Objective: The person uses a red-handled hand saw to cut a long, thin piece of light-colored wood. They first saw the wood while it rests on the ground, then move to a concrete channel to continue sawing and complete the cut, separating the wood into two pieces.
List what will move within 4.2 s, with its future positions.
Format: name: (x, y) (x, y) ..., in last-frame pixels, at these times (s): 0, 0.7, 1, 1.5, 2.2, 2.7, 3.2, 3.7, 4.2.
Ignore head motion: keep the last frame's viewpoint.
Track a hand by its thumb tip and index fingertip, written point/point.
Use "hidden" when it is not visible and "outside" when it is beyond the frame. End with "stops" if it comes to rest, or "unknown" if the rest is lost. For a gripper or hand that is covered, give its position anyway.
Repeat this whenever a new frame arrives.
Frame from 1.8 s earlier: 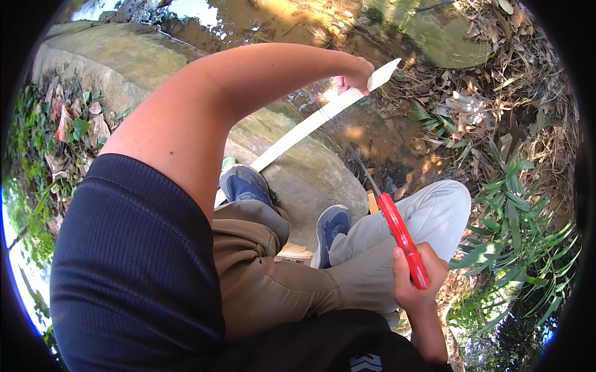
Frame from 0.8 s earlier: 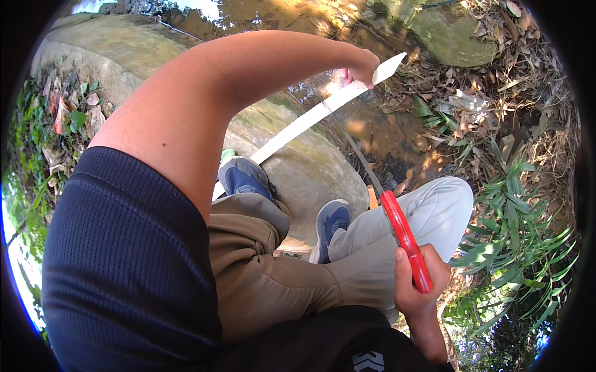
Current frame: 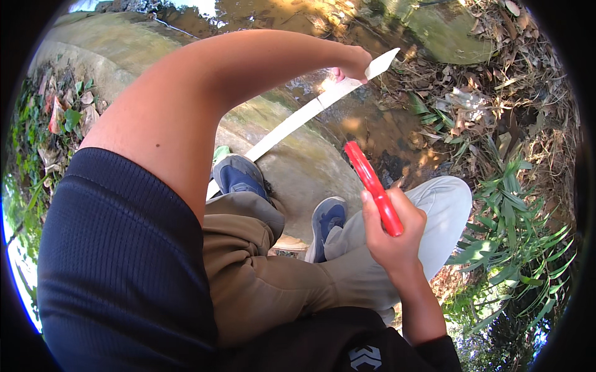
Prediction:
red-handled hand saw: (354, 153) (348, 140) (330, 138) (337, 150) (354, 153) (373, 155) (341, 142) (336, 141) (363, 153)
right hand: (365, 193)/(375, 207) (359, 184)/(368, 200) (344, 179)/(351, 189) (342, 194)/(358, 207) (358, 198)/(371, 204) (375, 220)/(394, 232) (349, 191)/(361, 203) (344, 181)/(355, 190) (370, 201)/(380, 215)

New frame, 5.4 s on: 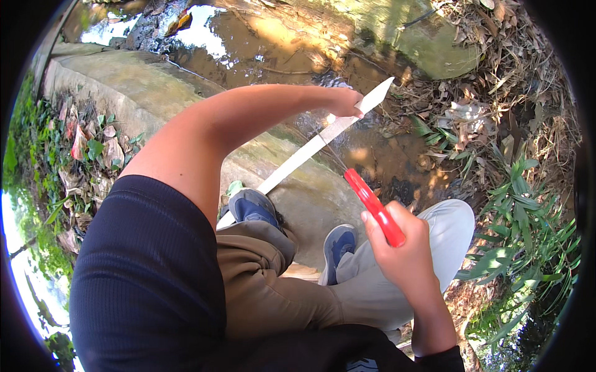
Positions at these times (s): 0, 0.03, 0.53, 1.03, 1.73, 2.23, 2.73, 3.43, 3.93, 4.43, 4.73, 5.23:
red-handled hand saw: (353, 178) (357, 180) (358, 183) (345, 163) (359, 183) (336, 156) (350, 169) (345, 170) (373, 200) (387, 203) (390, 197) (397, 193)
right hand: (369, 218)/(383, 231) (372, 222)/(386, 236) (368, 220)/(381, 229) (356, 204)/(368, 215) (371, 220)/(387, 235) (346, 196)/(360, 207) (370, 213)/(384, 224) (359, 218)/(374, 228) (389, 256)/(406, 266) (406, 250)/(420, 269) (415, 241)/(426, 261) (425, 233)/(434, 255)

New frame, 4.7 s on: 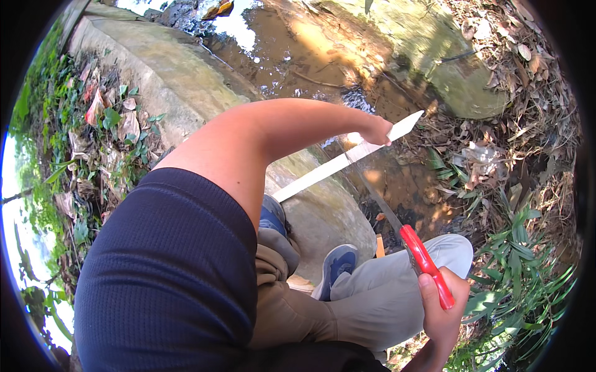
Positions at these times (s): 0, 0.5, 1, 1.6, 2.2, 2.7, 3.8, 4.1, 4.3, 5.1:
red-handled hand saw: (406, 232) (412, 228) (402, 226) hidden hidden (381, 189) (370, 192) (368, 196) (368, 194) hidden
long thin pale wood strip: (318, 174) (316, 174) (320, 174) (296, 205) stops
left hand: (389, 146)/(383, 134) (388, 146)/(382, 134) (389, 148)/(379, 132) (324, 113)/(321, 93) (306, 51)/(299, 45) (320, 93)/(303, 75) (345, 104)/(329, 98) (346, 107)/(329, 104) (336, 110)/(327, 102) (349, 102)/(339, 88)
right hand: (422, 276)/(427, 296) (431, 270)/(435, 290) (420, 267)/(429, 292) (422, 228)/(412, 221) (384, 233)/(376, 210) (373, 206)/(382, 204) (376, 217)/(383, 226) (374, 221)/(382, 230) (375, 219)/(381, 227) (370, 188)/(375, 174)

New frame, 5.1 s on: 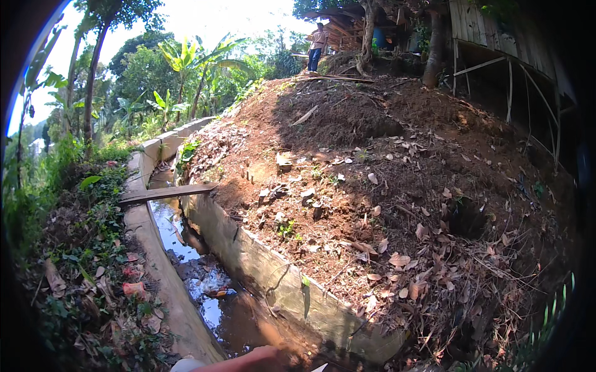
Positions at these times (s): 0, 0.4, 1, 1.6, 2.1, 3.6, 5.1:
long thin pale wood strip: (319, 369) (319, 369) (319, 369) (319, 369) (319, 369) outside outside
left hand: (282, 361)/(279, 356) (282, 368)/(282, 362) (276, 369)/(279, 367) (285, 367)/(284, 365) (289, 366)/(287, 364) outside outside

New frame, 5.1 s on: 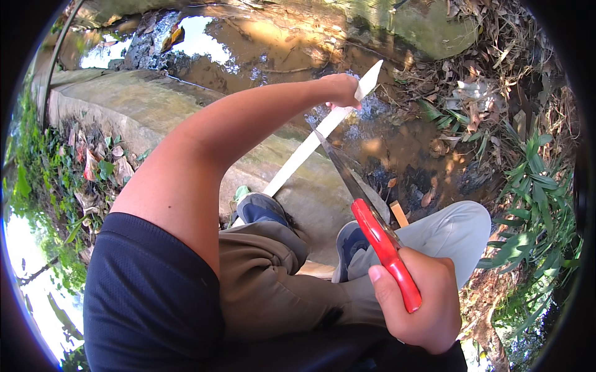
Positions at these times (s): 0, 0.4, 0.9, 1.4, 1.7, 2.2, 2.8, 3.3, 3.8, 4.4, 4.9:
red-handled hand saw: (360, 208) (367, 211) (373, 206) (366, 198) (354, 196) (362, 193) (364, 194) (362, 196) (363, 196) (365, 194) (368, 190)
right hand: (376, 271)/(395, 287) (379, 280)/(401, 285) (387, 290)/(412, 270) (381, 280)/(404, 260) (369, 267)/(389, 254) (380, 250)/(404, 257) (383, 251)/(403, 260) (380, 254)/(403, 263) (379, 254)/(399, 259) (383, 254)/(402, 254) (390, 245)/(411, 255)

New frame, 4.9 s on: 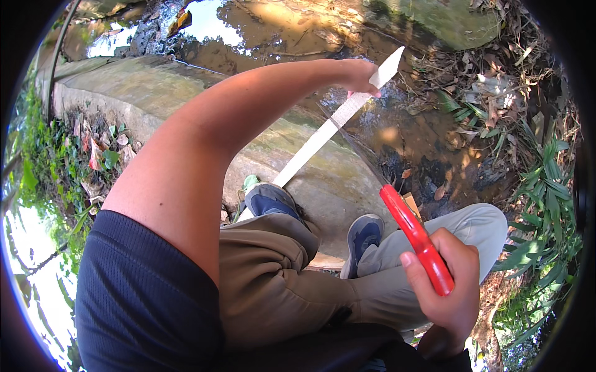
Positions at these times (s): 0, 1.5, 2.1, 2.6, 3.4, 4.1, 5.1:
red-handled hand saw: (388, 193) (393, 190) (381, 194) (374, 204) (381, 199) (385, 199) (389, 191)
left hand: (383, 98)/(369, 83) (380, 98)/(367, 78) (381, 97)/(342, 64) (385, 97)/(349, 67) (382, 93)/(357, 75) (384, 94)/(352, 92) (384, 95)/(366, 80)
right hand: (407, 256)/(429, 269) (410, 248)/(435, 258) (395, 259)/(416, 259) (384, 270)/(403, 270) (398, 263)/(416, 263) (403, 264)/(420, 261) (409, 252)/(429, 252)

